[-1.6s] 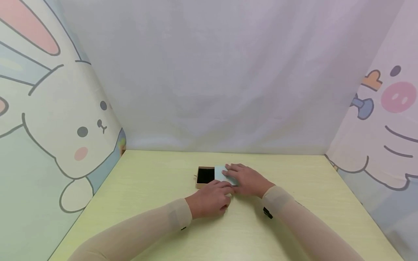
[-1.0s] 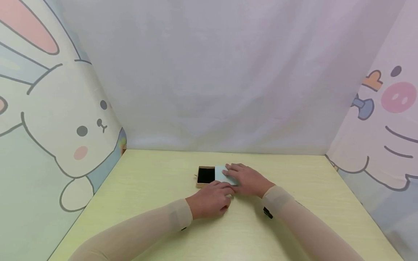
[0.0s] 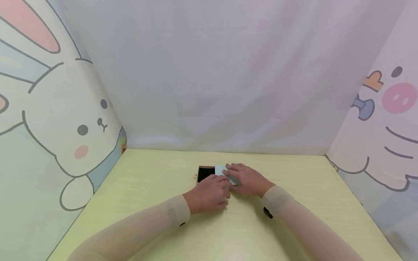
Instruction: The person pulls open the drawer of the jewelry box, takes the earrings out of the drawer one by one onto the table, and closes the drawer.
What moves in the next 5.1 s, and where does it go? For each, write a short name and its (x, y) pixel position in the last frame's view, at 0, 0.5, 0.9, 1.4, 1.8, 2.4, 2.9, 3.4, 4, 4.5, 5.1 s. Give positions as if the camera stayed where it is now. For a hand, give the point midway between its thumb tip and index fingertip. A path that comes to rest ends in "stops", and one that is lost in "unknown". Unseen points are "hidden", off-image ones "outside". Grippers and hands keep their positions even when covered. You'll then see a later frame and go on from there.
left hand: (228, 203) (222, 194) (218, 188) (211, 179) (202, 174) (193, 174) (193, 179) (194, 178) (196, 179) stops

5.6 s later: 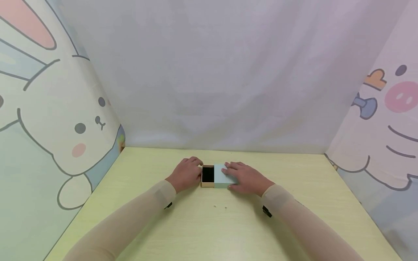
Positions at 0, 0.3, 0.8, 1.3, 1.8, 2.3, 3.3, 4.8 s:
left hand: (198, 177) (199, 177) (200, 177) (202, 178) (205, 177) (208, 177) (213, 177) (213, 178)

